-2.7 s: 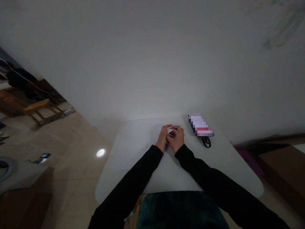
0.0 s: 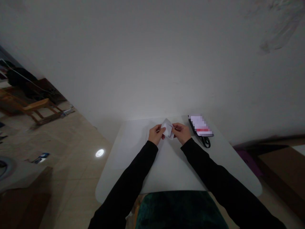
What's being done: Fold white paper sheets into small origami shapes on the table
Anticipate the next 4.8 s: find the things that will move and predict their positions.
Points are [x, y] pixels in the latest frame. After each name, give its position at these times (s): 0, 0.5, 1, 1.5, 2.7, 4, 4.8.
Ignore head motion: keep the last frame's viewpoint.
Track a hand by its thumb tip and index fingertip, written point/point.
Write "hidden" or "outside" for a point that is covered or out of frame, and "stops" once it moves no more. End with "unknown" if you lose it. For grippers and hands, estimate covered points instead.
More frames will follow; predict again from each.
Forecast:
right hand: [169, 128]/[170, 127] [169, 130]/[171, 132] [169, 129]/[172, 132] [168, 129]/[172, 133] [171, 127]/[172, 130] [172, 127]/[175, 127] [171, 129]/[171, 129]

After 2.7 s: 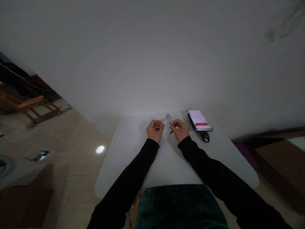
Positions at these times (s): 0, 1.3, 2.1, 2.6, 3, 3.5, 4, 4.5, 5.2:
small folded white origami: [167, 125] [166, 125] [167, 123] [166, 124] [164, 124] [162, 125] [163, 124] [161, 123] [160, 123]
left hand: [165, 124]/[162, 123] [165, 124]/[162, 125] [166, 126]/[162, 127] [161, 123]/[166, 120] [161, 124]/[166, 120] [163, 123]/[166, 122] [165, 124]/[164, 118] [159, 122]/[163, 122] [156, 121]/[161, 121]
right hand: [169, 123]/[170, 125] [171, 123]/[173, 123] [169, 124]/[169, 124] [166, 127]/[166, 126] [165, 129]/[165, 133] [163, 130]/[161, 129] [165, 129]/[163, 131] [162, 132]/[160, 133] [161, 131]/[162, 131]

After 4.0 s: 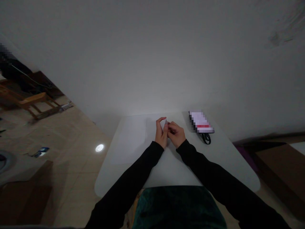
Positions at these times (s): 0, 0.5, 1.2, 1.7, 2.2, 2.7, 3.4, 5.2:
small folded white origami: [164, 125] [163, 123] [161, 123] [162, 125] [160, 123] [163, 120] [174, 119] hidden
white paper sheet: [132, 130] [132, 130] [132, 130] [132, 130] [132, 130] [132, 130] [136, 131] [166, 118]
left hand: [167, 125]/[165, 119] [161, 122]/[164, 123] [158, 121]/[162, 121] [160, 123]/[164, 122] [156, 119]/[160, 118] [159, 118]/[156, 114] [135, 132]/[124, 124] [154, 121]/[152, 122]
right hand: [166, 129]/[165, 131] [163, 132]/[161, 133] [162, 132]/[164, 131] [162, 132]/[164, 132] [163, 130]/[164, 128] [168, 127]/[168, 124] [179, 124]/[178, 121] [160, 135]/[163, 120]

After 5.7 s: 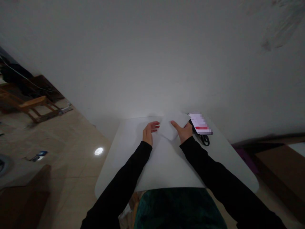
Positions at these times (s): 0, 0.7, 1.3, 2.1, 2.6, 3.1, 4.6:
white paper sheet: [173, 126] [166, 127] [164, 127] [166, 127] [166, 127] [166, 125] [163, 130]
left hand: [151, 124]/[158, 123] [164, 129]/[161, 123] [160, 128]/[160, 127] [162, 129]/[162, 124] [162, 128]/[162, 124] [162, 128]/[161, 124] [159, 127]/[156, 123]
right hand: [172, 122]/[176, 118] [165, 129]/[165, 126] [163, 132]/[163, 128] [163, 131]/[164, 130] [162, 132]/[164, 131] [162, 133]/[163, 133] [173, 121]/[173, 123]

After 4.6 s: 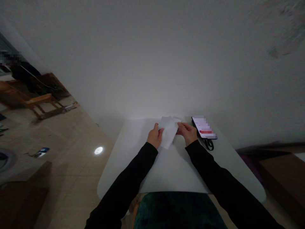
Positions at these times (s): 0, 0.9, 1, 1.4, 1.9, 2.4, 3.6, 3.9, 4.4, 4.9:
white paper sheet: [168, 132] [165, 129] [165, 129] [164, 128] [160, 126] [163, 128] [164, 131] [163, 129] [163, 128] [164, 133]
left hand: [163, 129]/[160, 125] [159, 127]/[157, 125] [159, 127]/[157, 125] [157, 126]/[155, 125] [154, 125]/[152, 123] [158, 126]/[155, 124] [161, 127]/[159, 132] [160, 128]/[160, 131] [162, 133]/[161, 128] [160, 132]/[161, 128]
right hand: [178, 124]/[177, 125] [168, 133]/[167, 137] [168, 133]/[169, 138] [166, 135]/[167, 141] [164, 137]/[162, 144] [164, 137]/[168, 150] [171, 130]/[170, 136] [176, 127]/[171, 121] [175, 130]/[172, 130] [174, 134]/[172, 137]

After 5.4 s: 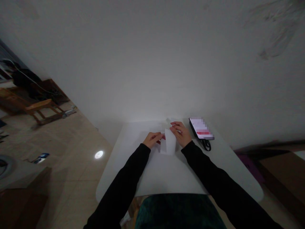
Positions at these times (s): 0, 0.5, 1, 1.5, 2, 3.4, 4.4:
left hand: [163, 136]/[166, 139] [167, 136]/[167, 138] [164, 134]/[162, 133] [162, 132]/[160, 128] [164, 132]/[161, 127] [163, 131]/[161, 130] [163, 131]/[161, 130]

